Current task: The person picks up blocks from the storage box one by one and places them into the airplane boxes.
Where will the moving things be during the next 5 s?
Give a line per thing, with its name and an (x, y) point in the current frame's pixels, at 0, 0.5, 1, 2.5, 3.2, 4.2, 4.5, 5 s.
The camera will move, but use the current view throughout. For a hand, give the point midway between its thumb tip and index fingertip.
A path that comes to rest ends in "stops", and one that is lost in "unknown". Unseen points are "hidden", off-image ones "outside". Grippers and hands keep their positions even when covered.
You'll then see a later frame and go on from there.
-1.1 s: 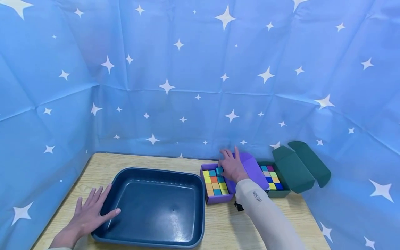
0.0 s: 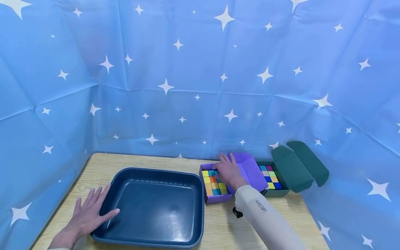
purple cardboard box: (229, 181) (229, 181) (229, 179) (242, 203) (251, 214) (266, 218) (278, 221) (292, 220)
teal block: (218, 173) (218, 173) (218, 173) (230, 193) (238, 201) (251, 206) (263, 209) (276, 207)
right hand: (220, 173) (213, 192) (213, 200) (219, 219) (223, 212) (237, 208) (250, 213) (266, 214)

